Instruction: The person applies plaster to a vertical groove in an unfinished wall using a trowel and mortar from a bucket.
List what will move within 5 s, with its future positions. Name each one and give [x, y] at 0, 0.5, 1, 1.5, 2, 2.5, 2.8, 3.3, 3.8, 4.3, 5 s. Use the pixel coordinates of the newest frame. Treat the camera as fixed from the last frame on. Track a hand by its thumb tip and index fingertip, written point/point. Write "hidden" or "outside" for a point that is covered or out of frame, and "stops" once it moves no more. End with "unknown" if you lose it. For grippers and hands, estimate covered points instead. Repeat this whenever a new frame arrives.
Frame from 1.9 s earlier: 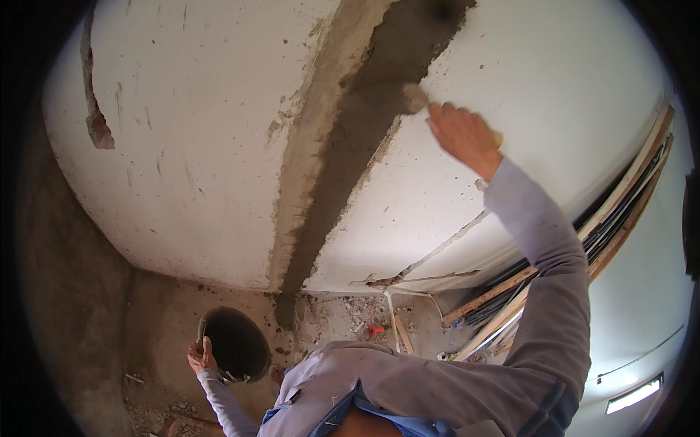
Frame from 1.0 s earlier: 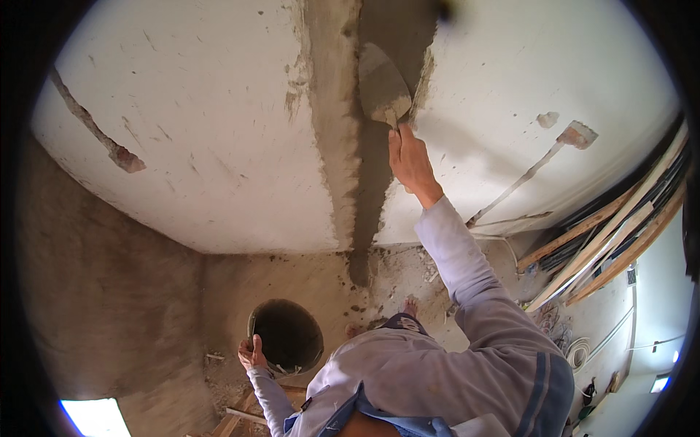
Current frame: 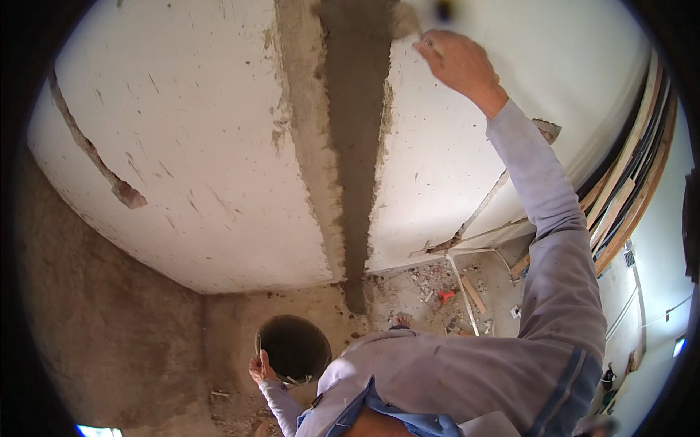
metal trowel with wooden handle: [399, 21] [402, 73] outside [428, 52] outside outside [372, 106] [368, 4] [359, 143] [359, 47] [391, 58]
dark mortar bucket: [294, 349] [304, 345] [307, 337] [302, 344] [307, 336] [299, 354] [292, 356] [296, 354] [293, 354] stops
left hand: [262, 349]/[261, 367] [272, 341]/[272, 358] [277, 338]/[278, 354] [270, 340]/[271, 356] [274, 340]/[276, 357] [270, 350]/[270, 365] [263, 355]/[262, 369] [269, 351]/[265, 365] [264, 354]/[261, 368] stops
right hand: [421, 46]/[428, 41] [432, 87]/[438, 81] outside [460, 76]/[464, 62] outside [390, 9]/[397, 29] [376, 126]/[379, 136] [374, 23]/[378, 44] [367, 165]/[372, 169] [365, 73]/[373, 84] [397, 74]/[402, 88]

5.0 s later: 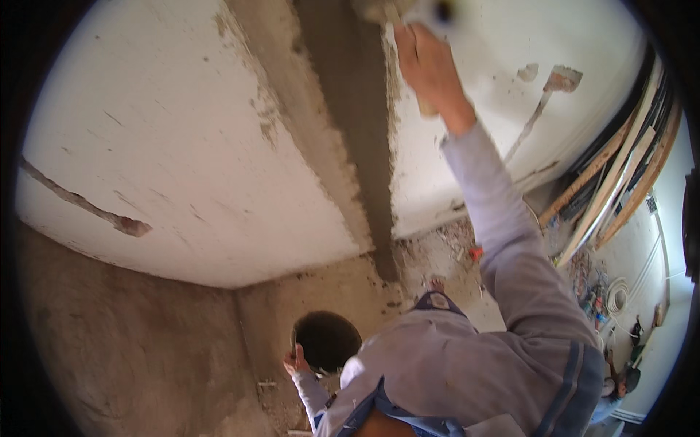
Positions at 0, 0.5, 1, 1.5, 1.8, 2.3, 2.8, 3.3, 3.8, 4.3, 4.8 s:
metal trowel with wooden handle: [385, 11] [380, 158] [397, 178] [403, 24] [391, 110] outside [359, 0] hidden hidden hidden hidden
dark mortar bucket: [327, 342] [330, 344] [338, 346] [355, 339] [357, 336] [358, 337] [359, 341] [354, 334] [354, 336] [352, 338] [351, 341]
left hand: [299, 345]/[296, 360] [299, 348]/[293, 365] [311, 348]/[310, 364] [328, 348]/[332, 362] [333, 346]/[333, 355] [335, 346]/[335, 354] [336, 348]/[338, 359] [329, 344]/[333, 358] [331, 347]/[331, 351] [329, 351]/[330, 354] [328, 352]/[328, 355]
right hand: [397, 28]/[405, 44] [388, 180]/[396, 180] [423, 191]/[425, 180] [443, 33]/[444, 22] [428, 109]/[429, 98] outside outside unknown

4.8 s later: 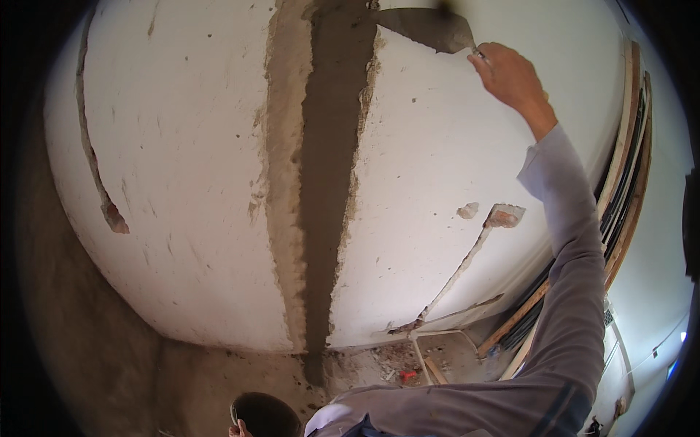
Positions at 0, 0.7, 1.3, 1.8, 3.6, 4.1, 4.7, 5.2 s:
metal trowel with wooden handle: [446, 33] [444, 32] [433, 92] [409, 121] [361, 112] [331, 313] [314, 405] [338, 398]
dark mortar bucket: [266, 416] [263, 414] [257, 416] [250, 420] [261, 407] [267, 405] [319, 421] [339, 407]
left hand: [241, 417]/[240, 422] [235, 412]/[234, 417] [227, 411]/[224, 424] [222, 414]/[218, 427] [234, 401]/[229, 411] [239, 393]/[232, 401] [285, 400]/[272, 413] [307, 389]/[289, 404]
right hand: [475, 56]/[485, 56] [465, 63]/[476, 61] [452, 120]/[464, 118] [433, 153]/[442, 150] [396, 115]/[401, 111] [366, 336]/[365, 322] [343, 422]/[340, 417] [370, 413]/[365, 411]

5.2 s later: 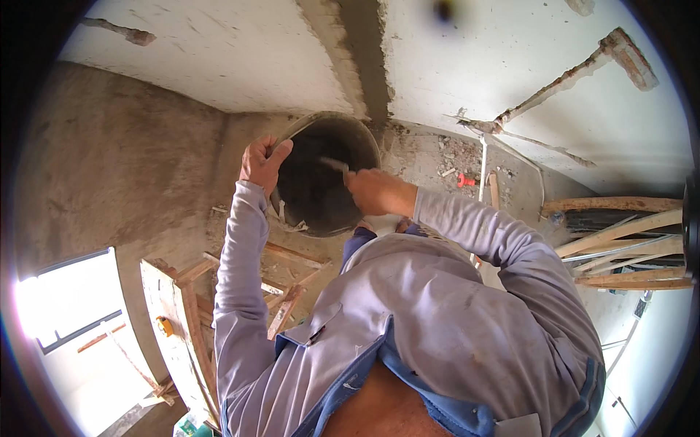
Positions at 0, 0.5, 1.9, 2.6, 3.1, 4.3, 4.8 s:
metal trowel with wooden handle: [337, 165] [328, 155] [327, 138] [304, 111] hidden hidden hidden
dark mortar bucket: [325, 175] [326, 160] [317, 115] [270, 91] [251, 129] [249, 168] [248, 176]
left hand: [290, 143]/[267, 159] [282, 125]/[255, 143] [287, 124]/[269, 141] [212, 99]/[220, 112] [209, 149]/[216, 165] [220, 171]/[224, 178] [220, 174]/[223, 182]
right hand: [367, 197]/[364, 191] [364, 182]/[359, 169] [380, 168]/[369, 160] [357, 128]/[342, 105] unknown

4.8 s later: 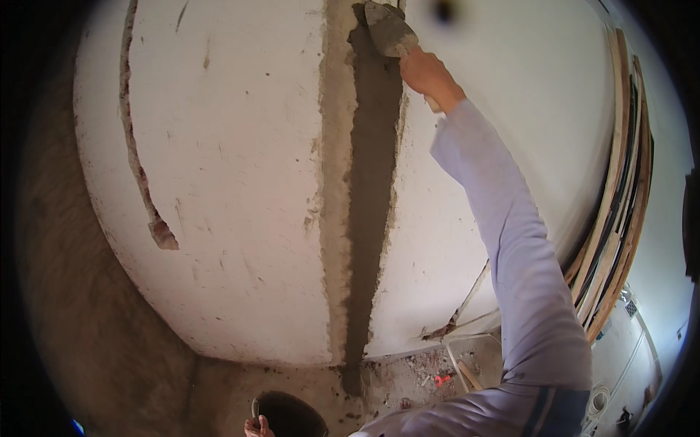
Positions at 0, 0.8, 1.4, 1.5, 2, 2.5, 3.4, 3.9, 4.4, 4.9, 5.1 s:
metal trowel with wooden handle: [395, 38] [416, 71] [377, 38] [366, 54] [411, 18] [403, 22] [387, 87] [408, 48] [387, 140] [379, 63] [383, 124]
dark mortar bucket: [291, 416] [283, 406] [289, 408] [286, 407] [283, 405] [283, 402] [290, 407] [288, 414] [298, 417] stops
right hand: [409, 62]/[415, 61] [427, 101]/[434, 96] [378, 61]/[379, 70] [367, 81]/[368, 91] [421, 44]/[430, 38] [428, 38]/[431, 30] [395, 108]/[404, 117] [417, 73]/[424, 86] [391, 164]/[398, 167] [388, 86]/[392, 97] [389, 150]/[396, 153]

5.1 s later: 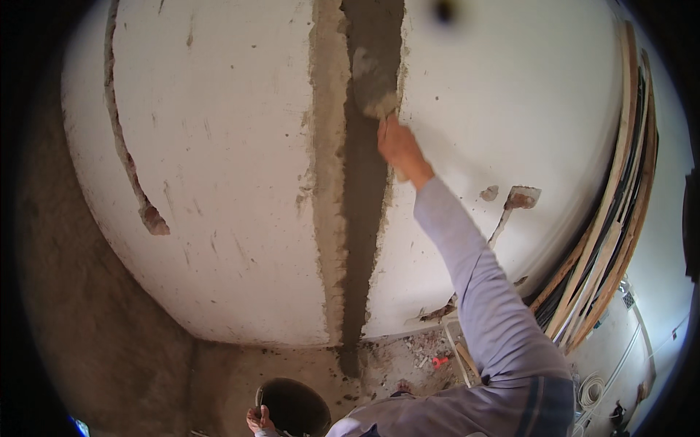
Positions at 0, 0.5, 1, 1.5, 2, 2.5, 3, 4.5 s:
metal trowel with wooden handle: [376, 96] [405, 44] [391, 102] [387, 110] [392, 164] [446, 50] [394, 238] [388, 346]
dark mortar bucket: [293, 408] [288, 398] [300, 396] [291, 402] [302, 398] [314, 391] [308, 350] [384, 367]
left hand: [262, 406]/[258, 417] [260, 394]/[257, 402] [268, 392]/[262, 403] [263, 396]/[258, 406] [273, 392]/[267, 404] [285, 390]/[283, 402] [285, 361]/[281, 366] [359, 354]/[342, 358]
right hand: [382, 123]/[390, 126] [415, 76]/[419, 84] [390, 125]/[397, 130] [401, 145]/[409, 145] [422, 170]/[428, 162] [466, 75]/[465, 70] [425, 266]/[420, 258] [418, 361]/[405, 357]

